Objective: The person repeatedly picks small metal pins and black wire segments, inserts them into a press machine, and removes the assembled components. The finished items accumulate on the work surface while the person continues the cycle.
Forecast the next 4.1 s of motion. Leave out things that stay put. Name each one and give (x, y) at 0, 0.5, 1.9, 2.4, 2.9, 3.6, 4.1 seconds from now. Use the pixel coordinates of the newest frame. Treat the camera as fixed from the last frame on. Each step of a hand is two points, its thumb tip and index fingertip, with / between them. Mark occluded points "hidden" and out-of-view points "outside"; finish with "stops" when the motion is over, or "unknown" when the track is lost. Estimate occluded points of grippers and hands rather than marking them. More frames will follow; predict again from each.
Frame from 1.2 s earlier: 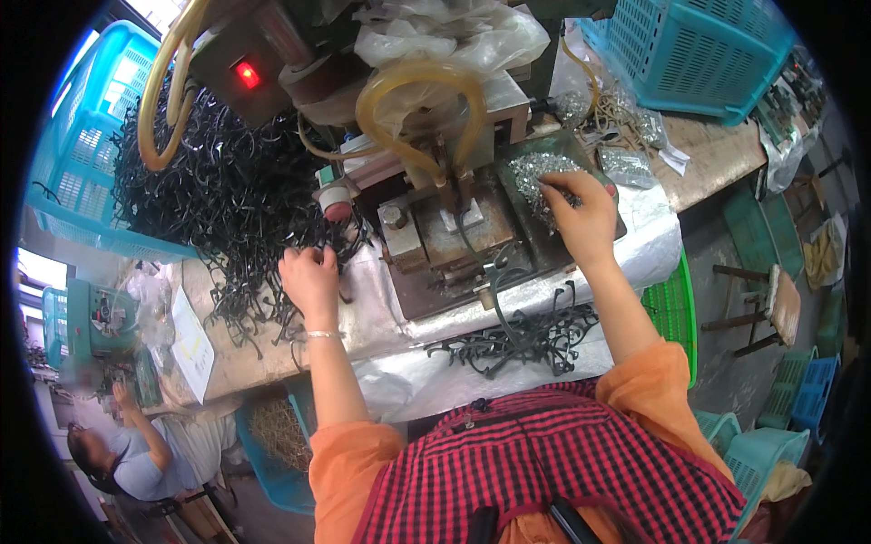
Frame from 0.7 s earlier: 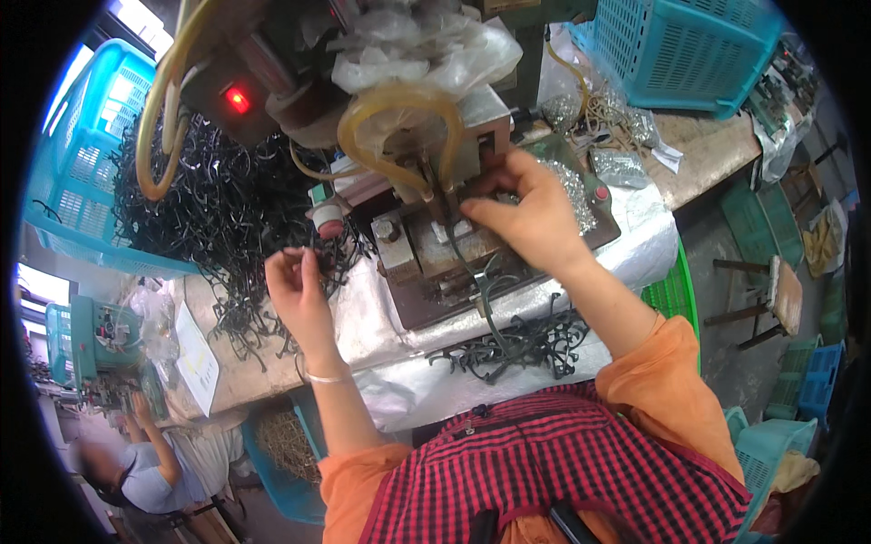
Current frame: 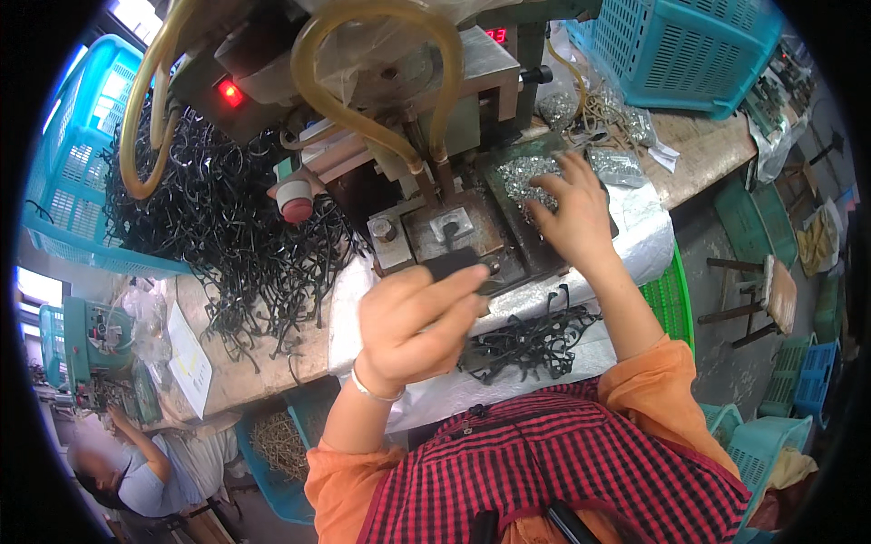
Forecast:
black curved wire segment: hidden hidden (249, 240) (449, 237) (479, 282) (479, 282) hidden
black curved wire segment: hidden hidden hidden hidden hidden (280, 253) (257, 290)
small metal pin: hidden hidden hidden hidden hidden (554, 203) (435, 212)
left hand: (475, 304)/(471, 301) (486, 302)/(495, 292) (263, 231)/(239, 220) (472, 301)/(491, 289) (449, 318)/(452, 305) (293, 252)/(289, 247) (275, 283)/(255, 268)
right hand: (537, 199)/(540, 180) (545, 184)/(547, 176) (450, 217)/(461, 157) (549, 192)/(555, 183) (555, 186)/(554, 176) (560, 211)/(558, 199) (447, 213)/(455, 156)

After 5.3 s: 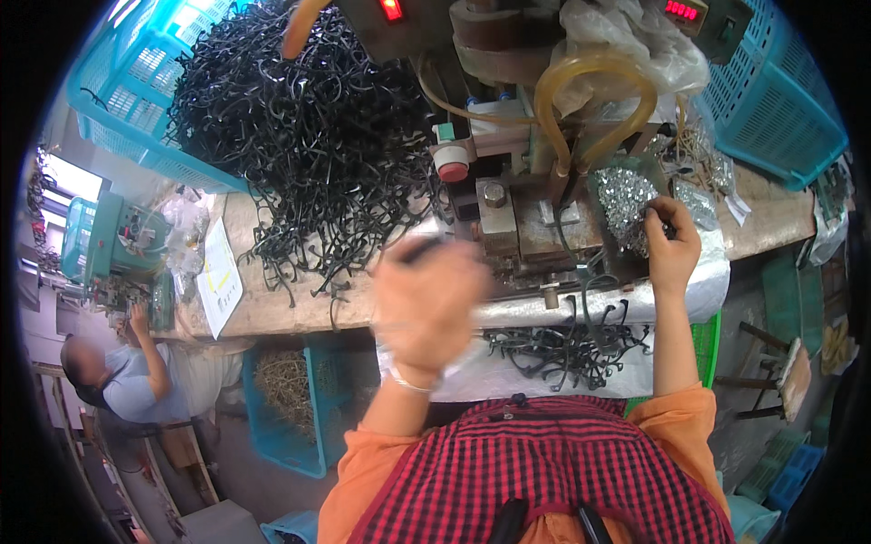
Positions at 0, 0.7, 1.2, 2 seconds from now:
black curved wire segment: hidden (348, 199) (380, 170) (558, 224)
small metal pin: hidden (621, 215) (542, 193) hidden
left hand: (465, 267)/(471, 254) (355, 202)/(348, 195) (404, 162)/(371, 151) (573, 291)/(587, 285)
right hand: (649, 212)/(651, 204) (628, 228)/(628, 216) (556, 197)/(566, 155) (617, 215)/(633, 200)

